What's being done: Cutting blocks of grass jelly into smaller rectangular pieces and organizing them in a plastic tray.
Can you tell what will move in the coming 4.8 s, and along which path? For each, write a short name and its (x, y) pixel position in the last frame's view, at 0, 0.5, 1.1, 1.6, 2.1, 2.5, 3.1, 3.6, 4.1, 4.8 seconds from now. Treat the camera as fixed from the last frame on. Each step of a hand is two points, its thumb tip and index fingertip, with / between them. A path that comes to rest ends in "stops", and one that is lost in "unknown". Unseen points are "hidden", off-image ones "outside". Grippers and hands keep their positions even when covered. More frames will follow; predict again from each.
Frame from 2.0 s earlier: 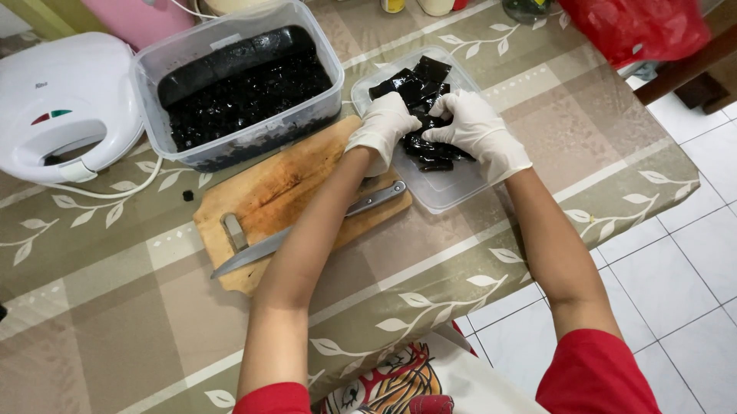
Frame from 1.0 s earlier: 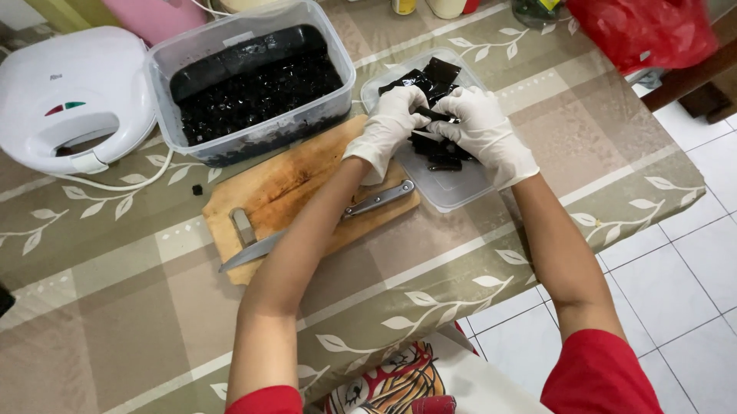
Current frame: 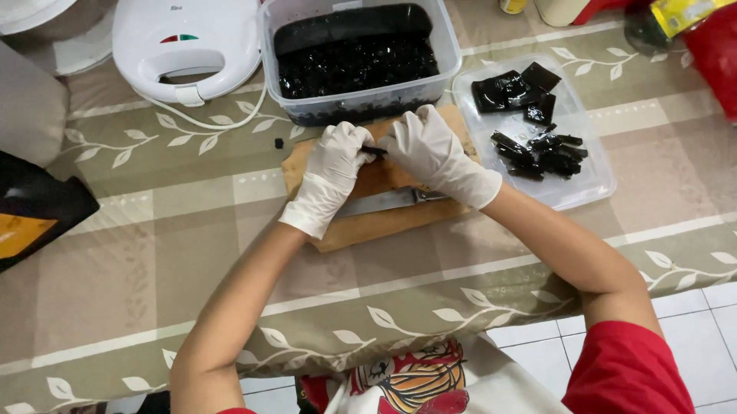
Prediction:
steel kitchen knife: (389, 200) (389, 200) (389, 200) (389, 200) (397, 183) (425, 137) (428, 142) (425, 143) (421, 146) (434, 140)
black grass jelly slab: (373, 151) (383, 162) stops
left hand: (371, 157)/(367, 146) (365, 179)/(365, 165) (377, 179)/(370, 153) (367, 168)/(360, 144) (374, 156)/(373, 138) (416, 199)/(410, 170) (417, 207)/(404, 169) stops
right hand: (387, 152)/(396, 147) (399, 176)/(405, 167) (400, 153)/(401, 146) (414, 208)/(412, 180) (421, 194)/(412, 180) (446, 147)/(449, 133) (442, 138)/(443, 134) (439, 141)/(442, 137) (438, 144)/(434, 143) (452, 140)/(451, 137)

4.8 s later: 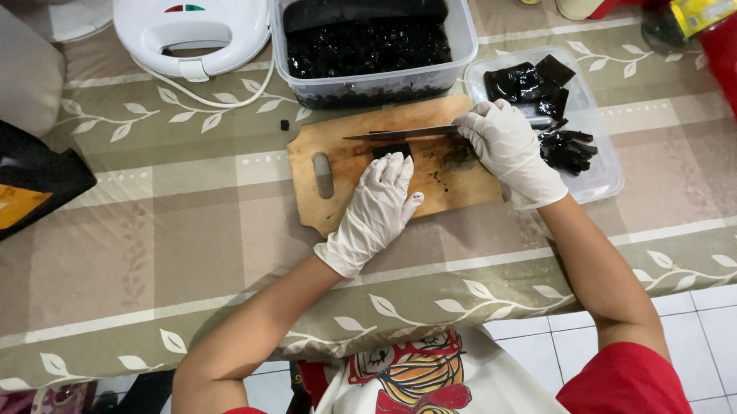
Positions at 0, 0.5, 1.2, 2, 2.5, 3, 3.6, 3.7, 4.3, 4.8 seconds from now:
steel kitchen knife: (443, 130) (438, 138) (434, 140) (449, 143) (446, 146) (441, 148) (449, 143) (447, 149) (413, 181) (400, 187)
left hand: (423, 198)/(411, 159) (421, 198)/(411, 159) (423, 197)/(410, 159) (419, 198)/(410, 162) (419, 197)/(410, 160) (419, 197)/(409, 161) (411, 187)/(410, 162) (393, 162)/(397, 141) (392, 152)/(386, 129) (390, 155)/(382, 136)
right hand: (462, 131)/(460, 128) (450, 132)/(459, 130) (449, 136)/(450, 138) (469, 143)/(472, 146) (464, 143)/(465, 147) (460, 147)/(464, 150) (470, 141)/(473, 151) (467, 145)/(467, 151) (432, 193)/(420, 174) (423, 213)/(407, 184)

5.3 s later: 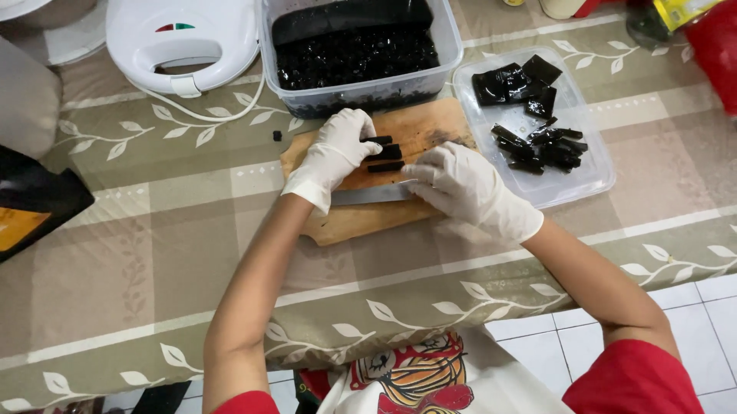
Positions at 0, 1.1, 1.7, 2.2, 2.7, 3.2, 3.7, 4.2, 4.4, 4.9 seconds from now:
black grass jelly strip: (378, 140) (368, 131) (362, 129) (376, 136) (468, 131) (519, 119) (512, 123) (512, 123) (512, 123) hidden
black grass jelly strip: (386, 149) (377, 151) (375, 152) (432, 145) (532, 122) (542, 117) (524, 117) (524, 117) (524, 117) hidden
left hand: (377, 148)/(369, 139) (368, 143)/(358, 135) (361, 140)/(354, 133) (376, 146)/(367, 138) (470, 137)/(462, 126) (513, 128)/(511, 114) (456, 122)/(453, 111) (381, 175)/(375, 161) (380, 176)/(369, 161) (376, 176)/(370, 156)
right hand: (411, 191)/(409, 174) (388, 155)/(384, 142) (382, 165)/(379, 146) (436, 154)/(435, 138) (540, 128)/(538, 115) (542, 125)/(540, 109) (534, 114)/(530, 100) (398, 157)/(392, 141) (384, 163)/(383, 144) (393, 164)/(383, 143)

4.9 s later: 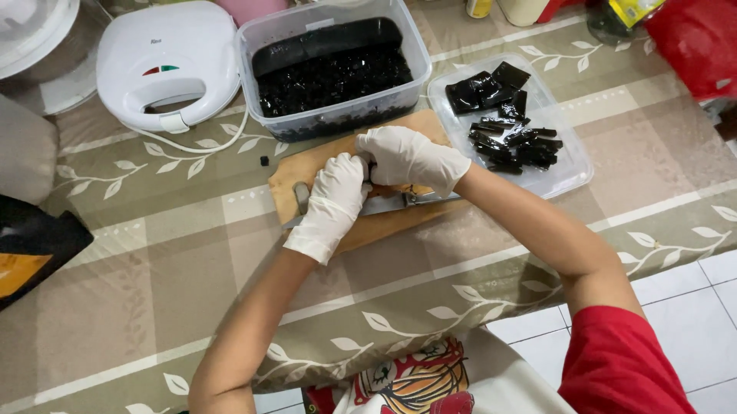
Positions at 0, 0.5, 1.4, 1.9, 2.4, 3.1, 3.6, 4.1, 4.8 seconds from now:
black grass jelly slab: (463, 97) (463, 97) (463, 97) (463, 97) (488, 92) (492, 93) (512, 96) (424, 145) (369, 169)
black grass jelly strip: (371, 168) (426, 144) (524, 116) (525, 113) hidden hidden hidden hidden hidden
black grass jelly strip: (367, 182) (376, 179) (460, 146) (504, 131) hidden hidden hidden hidden hidden
left hand: (364, 189)/(355, 171) (369, 186)/(364, 175) (453, 148)/(448, 137) (504, 138)/(498, 127) (500, 109)/(488, 80) (496, 102)/(490, 86) (499, 107)/(500, 91) (413, 153)/(410, 136) (359, 176)/(352, 169)
right hand: (376, 176)/(365, 157) (429, 152)/(423, 138) (533, 125)/(537, 114) (540, 111)/(537, 106) (529, 107)/(526, 99) (528, 107)/(525, 97) (514, 106)/(515, 92) (431, 154)/(435, 141) (381, 175)/(387, 164)

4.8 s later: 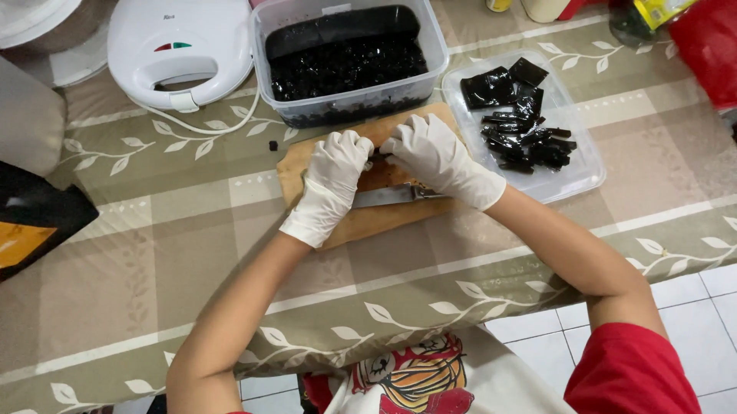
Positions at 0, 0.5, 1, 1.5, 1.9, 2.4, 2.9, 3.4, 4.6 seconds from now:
steel kitchen knife: (387, 195) (387, 195) (387, 195) (388, 185) (399, 123) (414, 133) (413, 135) (411, 136) (421, 133)
left hand: (366, 162)/(361, 154) (365, 176)/(360, 168) (353, 166)/(346, 156) (338, 150)/(335, 145) (405, 200)/(402, 170) (411, 200)/(394, 161) stops
right hand: (389, 162)/(396, 151) (390, 174)/(400, 167) (399, 213)/(398, 184) (415, 195)/(401, 179) (417, 125)/(411, 116) (425, 134)/(427, 127) (425, 136)/(428, 131) (426, 133)/(424, 132) (430, 132)/(433, 130)

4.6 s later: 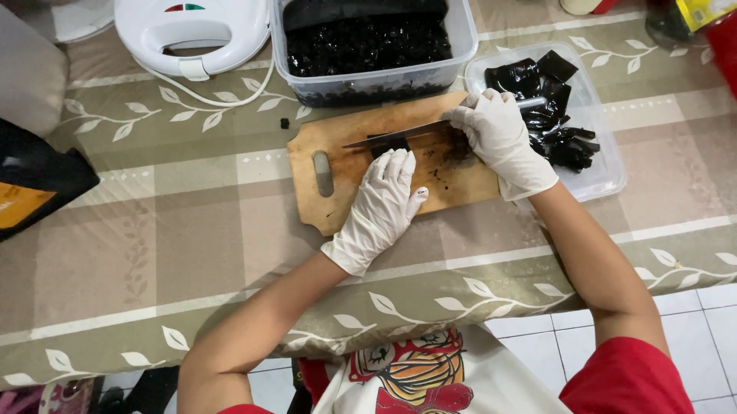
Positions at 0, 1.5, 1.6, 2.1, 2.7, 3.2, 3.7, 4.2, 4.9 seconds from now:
steel kitchen knife: (440, 124) (438, 132) (439, 132) (437, 133) (431, 142) (427, 145) (441, 137) (433, 157) (408, 179)
left hand: (425, 193)/(411, 154) (425, 193)/(412, 155) (425, 193)/(412, 155) (425, 192)/(412, 155) (424, 192)/(413, 156) (425, 191)/(413, 156) (423, 191)/(412, 155) (402, 155)/(403, 135) (401, 158)/(390, 124)
right hand: (450, 124)/(453, 122) (458, 131)/(455, 135) (460, 131)/(456, 133) (453, 131)/(459, 133) (451, 149)/(450, 143) (449, 145)/(452, 147) (467, 136)/(469, 138) (445, 153)/(451, 152) (421, 181)/(421, 172)

